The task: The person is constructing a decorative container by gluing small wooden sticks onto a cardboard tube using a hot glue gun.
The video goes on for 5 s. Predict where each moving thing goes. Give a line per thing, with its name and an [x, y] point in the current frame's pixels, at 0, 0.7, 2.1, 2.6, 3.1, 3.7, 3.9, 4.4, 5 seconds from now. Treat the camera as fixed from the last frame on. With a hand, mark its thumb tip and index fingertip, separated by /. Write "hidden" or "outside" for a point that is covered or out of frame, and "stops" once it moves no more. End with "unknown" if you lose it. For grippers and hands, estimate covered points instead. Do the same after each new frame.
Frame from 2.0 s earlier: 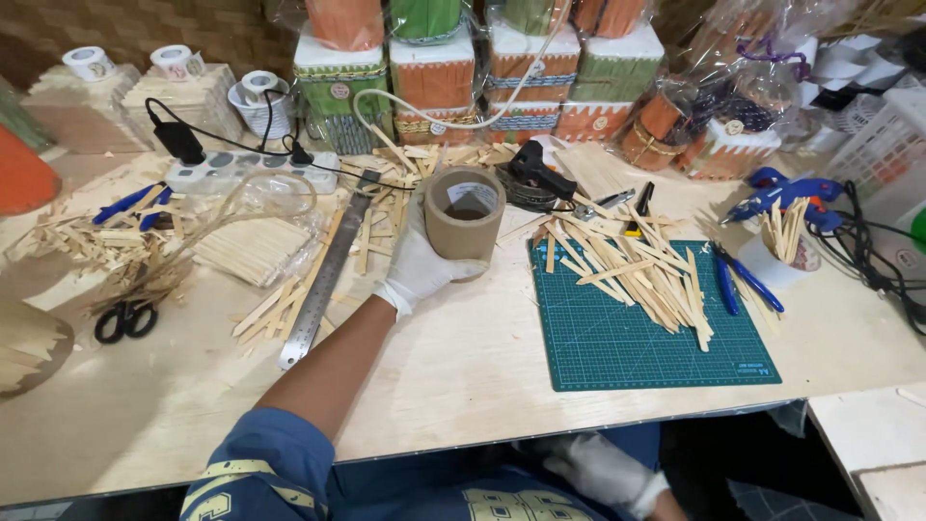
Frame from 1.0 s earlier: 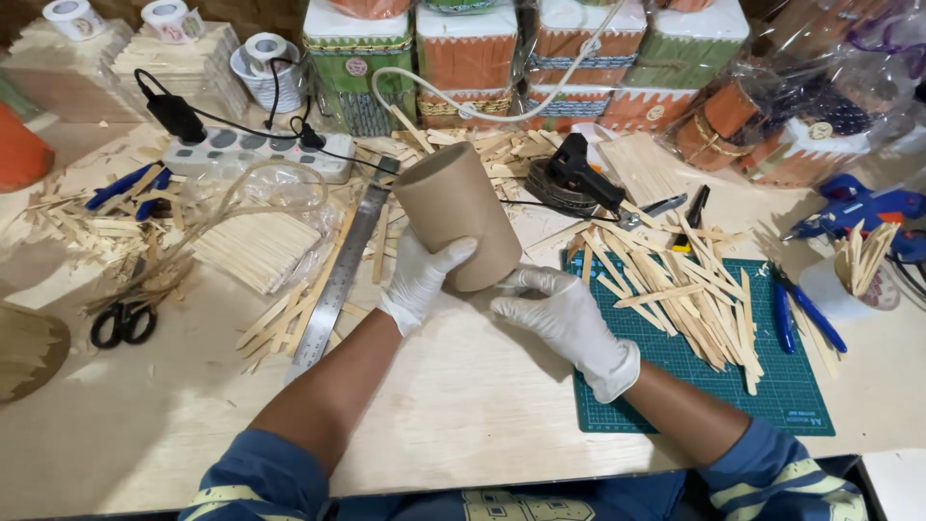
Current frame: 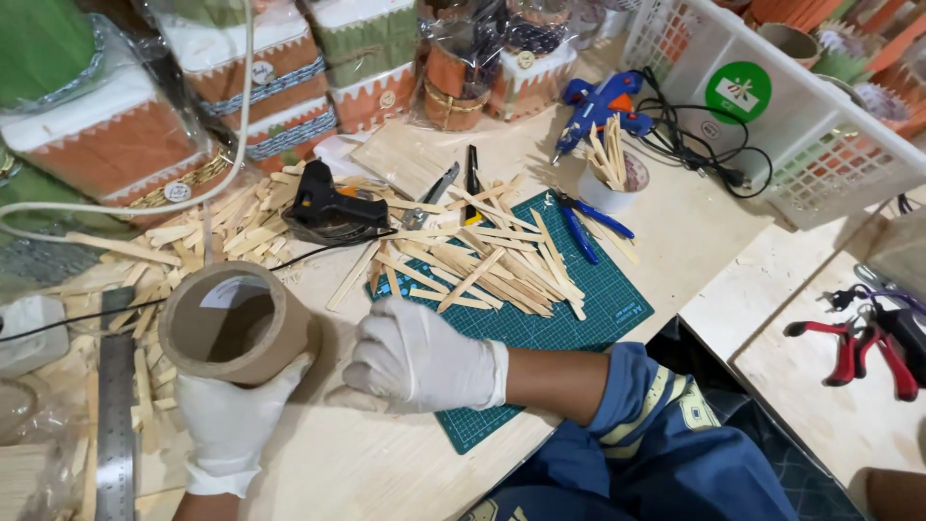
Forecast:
bunch of pointed wooden sticks: [609, 155] [606, 155] [613, 155] [602, 143] [634, 119] [504, 265] [463, 296] [476, 307] [476, 307]
right hand: [328, 384]/[376, 376] [620, 162]/[618, 144] [628, 145]/[645, 129] [575, 165]/[613, 106] [614, 126]/[616, 111] [493, 278]/[479, 263] [462, 310]/[453, 241] [512, 326]/[516, 301] [527, 307]/[528, 288]

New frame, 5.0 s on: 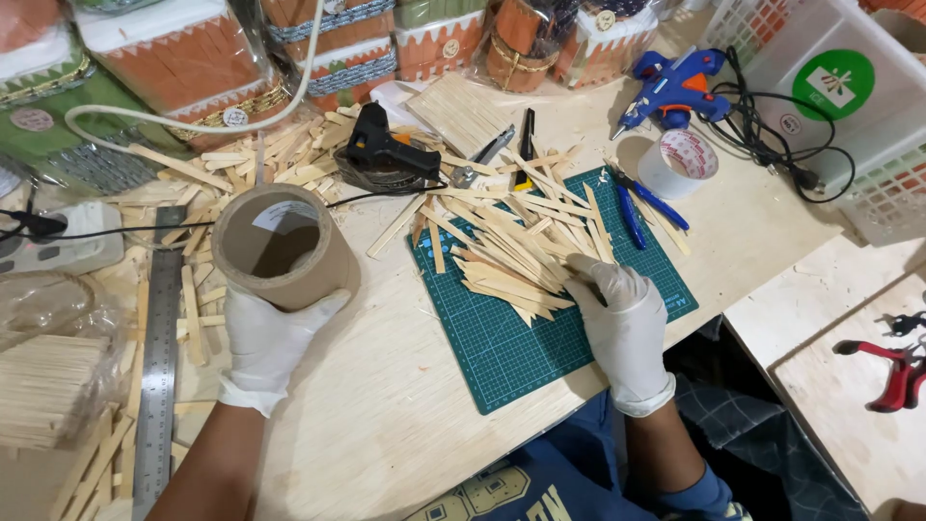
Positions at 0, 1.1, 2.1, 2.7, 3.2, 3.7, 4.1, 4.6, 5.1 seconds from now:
single pointed wooden stick: hidden [348, 272] [329, 290] [315, 294] [316, 293] [315, 292] [312, 294] [316, 297] [319, 289]
left hand: [345, 292]/[282, 241] [298, 304]/[165, 253] [322, 294]/[281, 273] [308, 285]/[264, 275] stops
right hand: [566, 281]/[570, 262] [349, 283]/[353, 267] [350, 286]/[353, 291] [340, 296]/[341, 294] [347, 297]/[349, 296] [340, 296]/[347, 299] [324, 312]/[340, 315] [319, 313]/[338, 310] [322, 307]/[354, 308]

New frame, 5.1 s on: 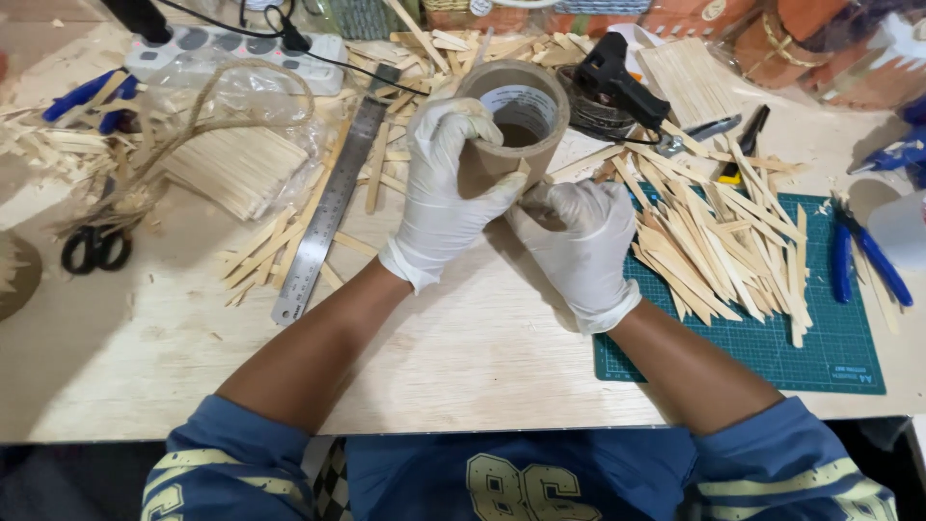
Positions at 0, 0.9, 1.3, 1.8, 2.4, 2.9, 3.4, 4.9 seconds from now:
brown cardboard tube: [511, 127] [515, 129] [513, 128] [487, 117] stops
single pointed wooden stick: [521, 177] [614, 203] [597, 161] [577, 179] [550, 202] [556, 191] [565, 190] [549, 181]
black hot glue gun: [619, 81] [619, 81] [619, 81] [619, 81] [619, 81] [619, 81] [610, 74] [623, 188]
left hand: [519, 164]/[497, 140] [505, 184]/[508, 219] [485, 185]/[479, 228] [468, 174]/[485, 217] [531, 208]/[537, 218] [535, 224]/[540, 235] [533, 224]/[538, 233] [528, 215]/[535, 226]
right hand: [505, 199]/[532, 213] [579, 170]/[589, 179] [563, 176]/[575, 145] [560, 183]/[561, 170] [587, 172]/[573, 182] [625, 171]/[606, 162] [606, 104]/[641, 58] [609, 211]/[620, 186]

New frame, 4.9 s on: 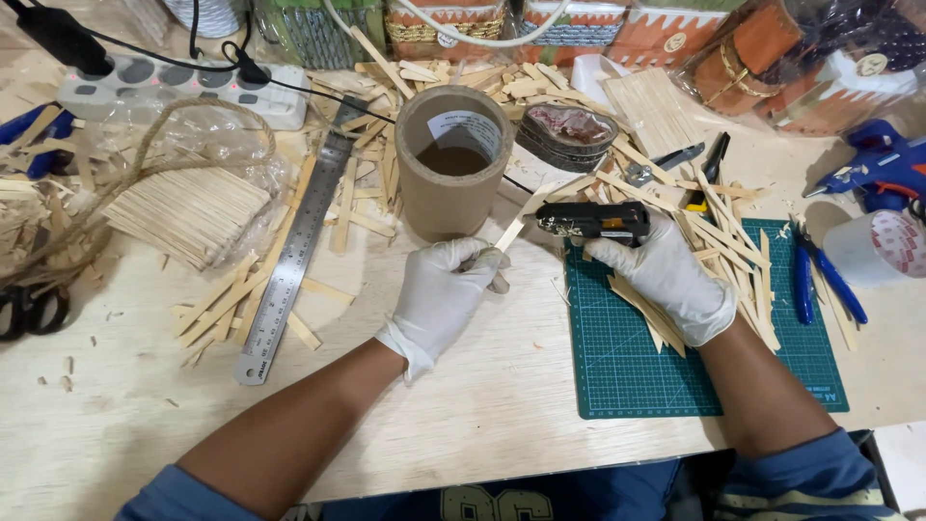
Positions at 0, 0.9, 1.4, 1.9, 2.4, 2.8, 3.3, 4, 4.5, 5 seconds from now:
black hot glue gun: [593, 221] [591, 226] [591, 227] [591, 227] [590, 227] [589, 227] [572, 240] [614, 193] [608, 202] [607, 197]
left hand: [500, 256]/[507, 268] [502, 257]/[509, 266] [501, 255]/[506, 264] [500, 256]/[508, 264] [501, 257]/[509, 264] [502, 258]/[506, 263] [501, 261]/[499, 271] [483, 262]/[486, 274] [500, 256]/[506, 270] [502, 256]/[509, 269]
right hand: [580, 246]/[590, 220] [581, 244]/[595, 219] [580, 246]/[597, 219] [580, 244]/[599, 218] [582, 244]/[598, 222] [578, 244]/[598, 223] [561, 261]/[580, 233] [592, 218]/[601, 214] [598, 220]/[595, 231] [606, 210]/[602, 226]

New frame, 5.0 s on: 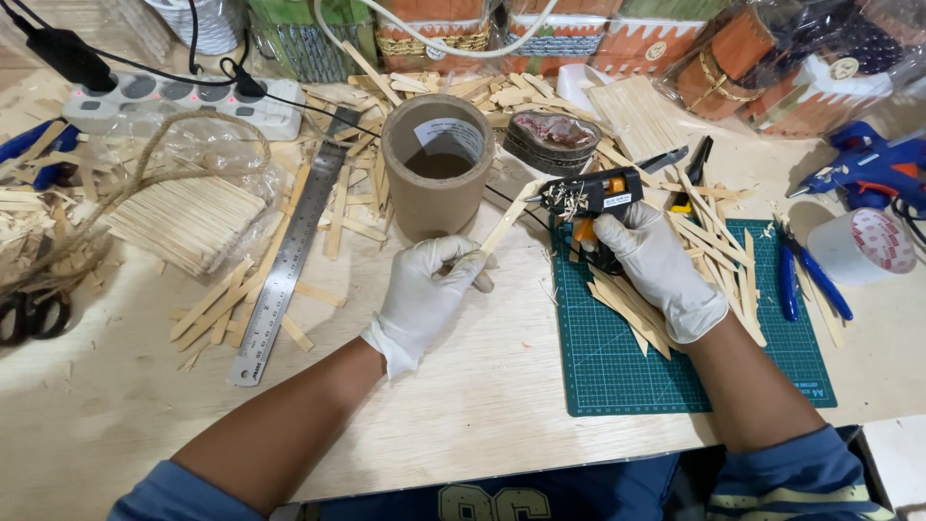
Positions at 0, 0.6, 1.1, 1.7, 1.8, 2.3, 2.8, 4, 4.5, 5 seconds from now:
brown cardboard tube: [437, 166] [437, 166] [437, 166] [437, 166] [437, 166] [437, 166] [437, 166] [446, 168] [422, 159] [413, 154]
single pointed wooden stick: [508, 219] [503, 226] [505, 229] [503, 230] [500, 234] [485, 232] [495, 246] [497, 199] [465, 200] [441, 193]
black hot glue gun: [590, 197] [584, 200] [581, 210] [632, 137] [597, 130] [555, 137] stops
left hand: [490, 256]/[497, 268] [489, 265]/[489, 273] [481, 269]/[477, 279] [479, 273]/[476, 291] [477, 276]/[472, 297] [462, 274]/[466, 290] [469, 285]/[472, 302] [430, 219]/[434, 171] [412, 182]/[381, 139] [388, 172]/[372, 123]
right hand: [592, 211]/[588, 226] [564, 218]/[574, 218] [566, 229]/[589, 205] [614, 163]/[616, 124] [595, 162]/[615, 106] [552, 180]/[554, 151] [527, 221]/[536, 212] [512, 254]/[521, 250] [484, 254]/[490, 247] [467, 238]/[476, 233]

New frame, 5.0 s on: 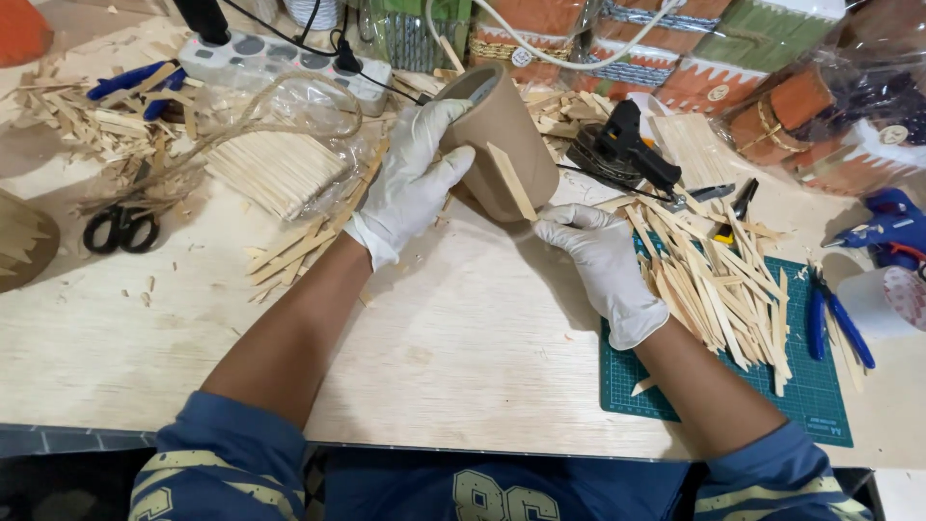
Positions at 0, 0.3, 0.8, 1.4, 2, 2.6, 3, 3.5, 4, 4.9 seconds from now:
brown cardboard tube: [496, 142] [507, 153] [503, 149] [514, 160] [535, 170] [548, 174] stops
single pointed wooden stick: [512, 182] [519, 182] [552, 176] [556, 205] [558, 209] [590, 251] [514, 227] [538, 220] stops
left hand: [480, 150]/[475, 104] [509, 183]/[502, 130] [498, 158]/[490, 120] [541, 224]/[511, 155] [485, 216]/[536, 156] [557, 258]/[535, 252] [509, 246]/[505, 236] [523, 243]/[519, 234] [531, 249]/[528, 241] [530, 248]/[523, 240]
right hand: [529, 227]/[537, 224] [537, 223]/[546, 218] [571, 211]/[583, 199] [622, 206]/[627, 207] [687, 195]/[656, 201] [712, 245]/[676, 254] [646, 199]/[633, 168] [563, 233]/[608, 207] [543, 233]/[588, 217] [539, 228]/[558, 234]

